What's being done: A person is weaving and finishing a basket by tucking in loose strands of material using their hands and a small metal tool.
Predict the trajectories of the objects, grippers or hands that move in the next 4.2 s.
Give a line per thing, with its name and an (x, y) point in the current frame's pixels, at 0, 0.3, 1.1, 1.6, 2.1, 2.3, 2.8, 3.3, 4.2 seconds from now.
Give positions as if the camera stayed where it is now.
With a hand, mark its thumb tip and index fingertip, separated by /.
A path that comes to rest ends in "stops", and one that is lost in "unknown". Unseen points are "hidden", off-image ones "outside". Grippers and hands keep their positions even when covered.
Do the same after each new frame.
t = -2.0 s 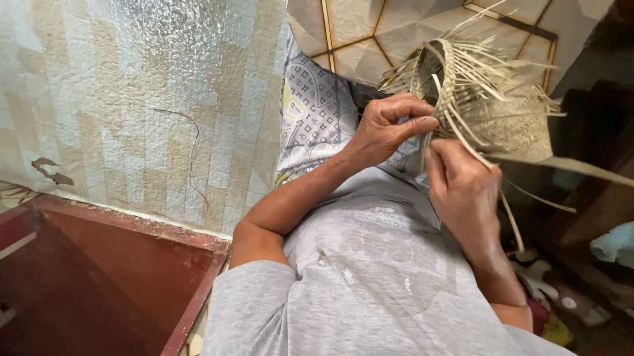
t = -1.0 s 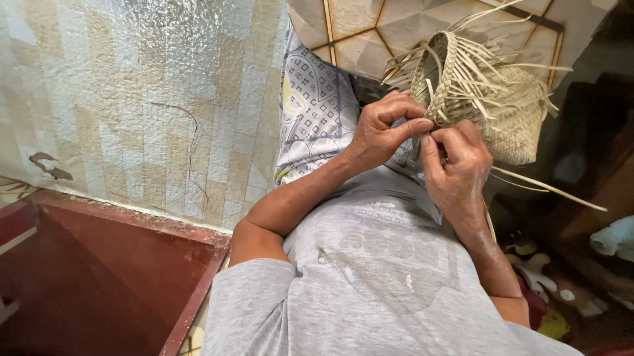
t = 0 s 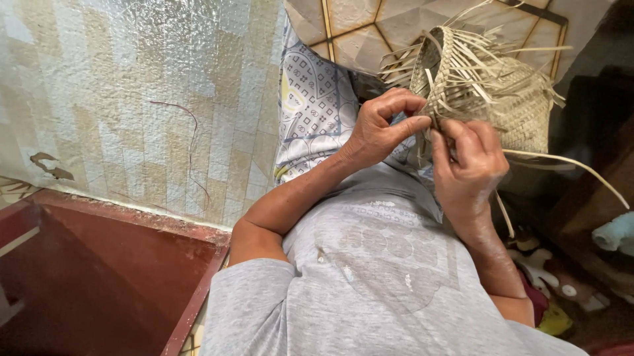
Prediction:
right hand: (435, 128)/(442, 123) (431, 131)/(437, 130) (422, 130)/(422, 135) (423, 131)/(424, 141) (436, 141)/(436, 136) (447, 137)/(449, 129) (450, 167)/(446, 144) (452, 149)/(451, 137) (422, 134)/(422, 145)

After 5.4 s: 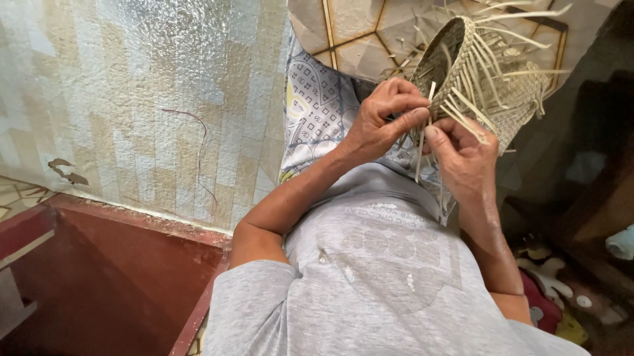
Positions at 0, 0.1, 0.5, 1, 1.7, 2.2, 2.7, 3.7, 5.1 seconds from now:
left hand: (424, 111)/(436, 106) (423, 113)/(433, 105) (429, 114)/(425, 111) (435, 110)/(431, 110) (432, 103)/(437, 105) (433, 121)/(437, 107) (430, 110)/(430, 108) (435, 113)/(433, 102) (429, 119)/(426, 103)
right hand: (427, 127)/(424, 135) (425, 128)/(420, 140) (419, 127)/(418, 134) (415, 129)/(419, 137) (444, 118)/(440, 123) (428, 128)/(433, 129) (422, 121)/(425, 125) (422, 124)/(428, 124) (431, 119)/(425, 124)

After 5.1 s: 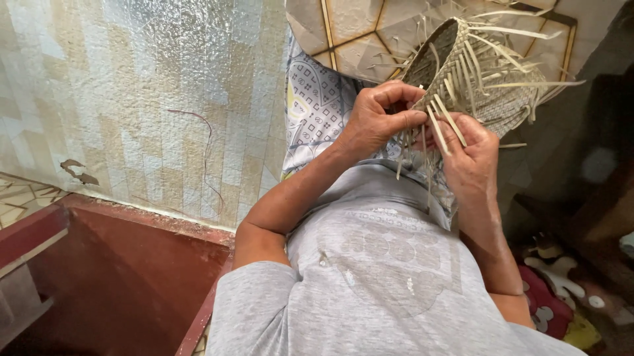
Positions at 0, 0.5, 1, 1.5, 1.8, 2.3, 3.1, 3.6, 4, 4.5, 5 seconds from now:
woven straw basket: (470, 85) (467, 86) (462, 89) (462, 88) (461, 91) (459, 92) (453, 94) stops
left hand: (430, 120)/(428, 104) (424, 118)/(422, 107) (416, 112)/(416, 108) (418, 109)/(416, 108) (421, 121)/(416, 110) (415, 119)/(411, 108) (410, 112)/(406, 110) stops
right hand: (433, 120)/(427, 125) (422, 121)/(416, 125) (413, 128)/(412, 130) (411, 135)/(413, 133) (426, 123)/(423, 124) (422, 128)/(419, 124) (407, 130)/(406, 142) (415, 129)/(412, 130) (414, 124)/(415, 130) (408, 132)/(404, 142) (416, 125)/(421, 118)

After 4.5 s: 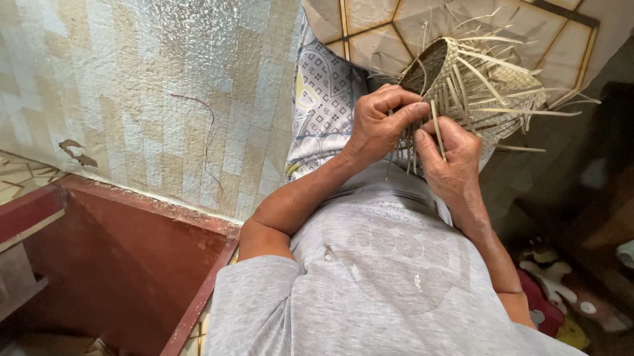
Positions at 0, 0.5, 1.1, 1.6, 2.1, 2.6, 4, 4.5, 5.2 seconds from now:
left hand: (428, 106)/(426, 107) (426, 108)/(424, 107) (429, 117)/(427, 105) (426, 106)/(424, 107) (421, 93)/(425, 104) (429, 118)/(430, 110) (417, 85)/(420, 115) (425, 111)/(428, 105) (431, 104)/(426, 103)
right hand: (421, 129)/(416, 140) (430, 123)/(435, 116) (435, 128)/(435, 128) (419, 128)/(420, 134) (428, 128)/(424, 134) (429, 123)/(433, 126) (442, 122)/(429, 128) (431, 123)/(432, 130) (424, 130)/(421, 141)

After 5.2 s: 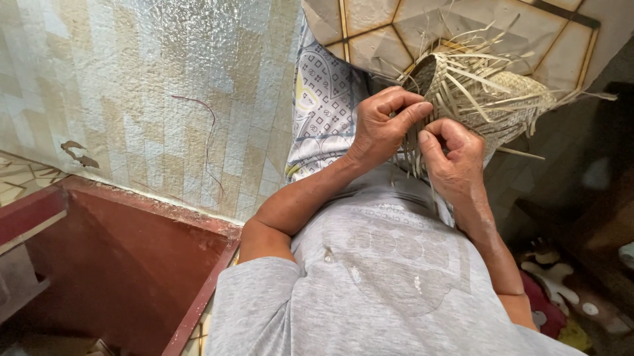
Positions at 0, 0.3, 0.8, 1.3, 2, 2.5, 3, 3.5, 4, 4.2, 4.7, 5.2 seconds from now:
right hand: (424, 132)/(421, 142) (421, 133)/(418, 137) (423, 125)/(433, 127) (422, 129)/(422, 134) (422, 128)/(420, 139) (439, 121)/(444, 122) (430, 122)/(439, 117) (423, 128)/(423, 134) (422, 135)/(418, 144) (420, 135)/(417, 146) (441, 125)/(435, 131) (423, 131)/(428, 138)

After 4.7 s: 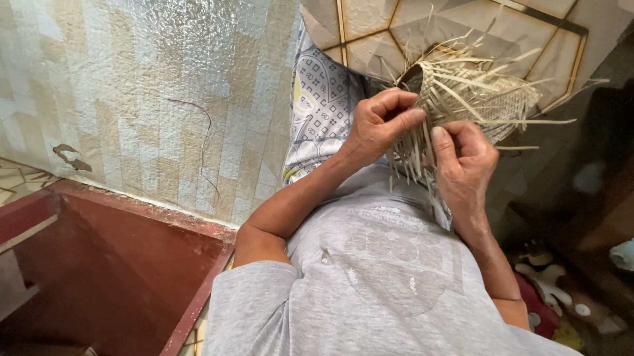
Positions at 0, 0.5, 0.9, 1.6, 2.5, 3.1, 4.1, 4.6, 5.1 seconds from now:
woven straw basket: (463, 109) (466, 114) (467, 117) (467, 115) (463, 111) (450, 105) (448, 101) (475, 99) (493, 80)
left hand: (427, 115)/(423, 113) (421, 119)/(423, 115) (424, 116)/(421, 119) (426, 127)/(422, 115) (414, 95)/(422, 99) (384, 295)/(408, 280) (367, 112)/(376, 109) (422, 130)/(420, 128) (418, 95)/(417, 94)
right hand: (438, 129)/(431, 135) (420, 135)/(425, 141) (419, 133)/(418, 145) (436, 124)/(441, 126) (429, 132)/(431, 140) (447, 112)/(451, 108) (459, 110)/(460, 104) (536, 97)/(550, 85) (487, 79)/(517, 50)

